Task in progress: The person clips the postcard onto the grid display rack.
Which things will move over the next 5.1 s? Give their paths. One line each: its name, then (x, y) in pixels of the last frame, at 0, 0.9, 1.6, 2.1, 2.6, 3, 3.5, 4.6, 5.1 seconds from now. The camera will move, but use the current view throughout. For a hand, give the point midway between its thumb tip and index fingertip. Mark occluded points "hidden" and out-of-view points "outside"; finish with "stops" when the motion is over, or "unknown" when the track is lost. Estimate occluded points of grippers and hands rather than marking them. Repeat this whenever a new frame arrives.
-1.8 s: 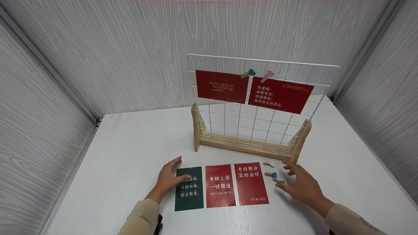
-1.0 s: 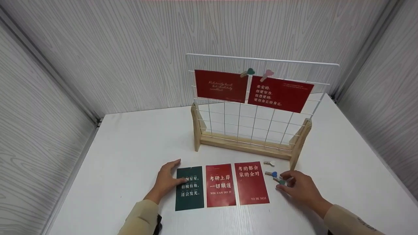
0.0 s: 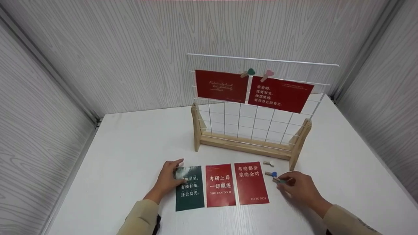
dark green postcard: (189, 188) (186, 171) (201, 161) (211, 151) (216, 143) (219, 138) (223, 134) (222, 131) (222, 129)
green heart clothespin: (279, 181) (275, 166) (265, 156) (256, 146) (246, 137) (239, 126) (233, 117) (229, 113) (228, 113)
left hand: (182, 166) (175, 151) (190, 140) (200, 130) (205, 124) (208, 119) (212, 115) stops
right hand: (275, 179) (273, 162) (263, 151) (253, 142) (246, 132) (239, 122) (233, 113) (228, 107) (226, 108)

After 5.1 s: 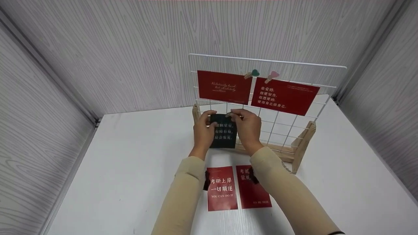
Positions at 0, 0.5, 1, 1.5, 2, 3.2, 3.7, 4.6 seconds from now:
left hand: (213, 113) (214, 113) (214, 111) (213, 113) (213, 120) (212, 160) (211, 166) (211, 170)
right hand: (228, 109) (227, 110) (228, 111) (230, 116) (232, 124) (257, 155) (268, 164) (268, 173)

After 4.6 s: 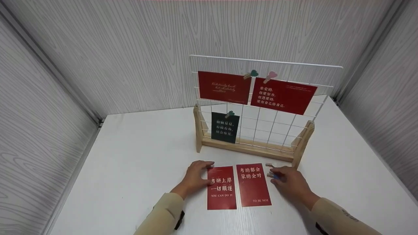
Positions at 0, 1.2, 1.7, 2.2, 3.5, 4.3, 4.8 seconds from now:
red "You can do it" postcard: (221, 187) (219, 181) (224, 172) (235, 158) (250, 143) (252, 138) (251, 137)
blue heart clothespin: (274, 176) (263, 170) (262, 160) (265, 146) (260, 125) (264, 118) (261, 119)
left hand: (211, 168) (207, 161) (210, 150) (221, 138) (236, 125) (237, 121) (237, 120)
right hand: (268, 172) (257, 167) (257, 157) (260, 142) (261, 120) (264, 114) (260, 113)

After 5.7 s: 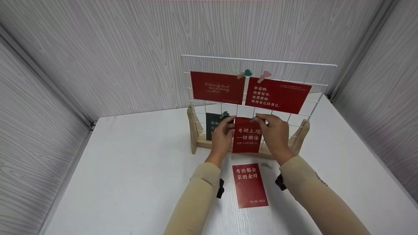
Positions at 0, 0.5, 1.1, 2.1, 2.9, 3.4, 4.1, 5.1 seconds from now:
left hand: (232, 119) (236, 120) (235, 130) (238, 155) (238, 166) (237, 167) (236, 168) (233, 163)
right hand: (252, 113) (253, 115) (257, 126) (261, 151) (262, 159) (260, 160) stops

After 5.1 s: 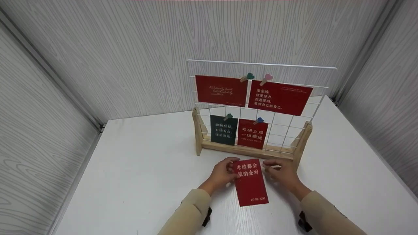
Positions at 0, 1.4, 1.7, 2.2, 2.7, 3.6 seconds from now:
red "To be No.1" postcard: (251, 182) (260, 158) (266, 154) (274, 148) (280, 146) (285, 144)
white heart clothespin: (265, 166) (273, 145) (276, 140) (282, 135) (289, 131) (297, 124)
left hand: (237, 164) (247, 137) (253, 133) (260, 128) (265, 126) (271, 124)
right hand: (262, 162) (274, 139) (277, 134) (283, 128) (290, 126) (298, 119)

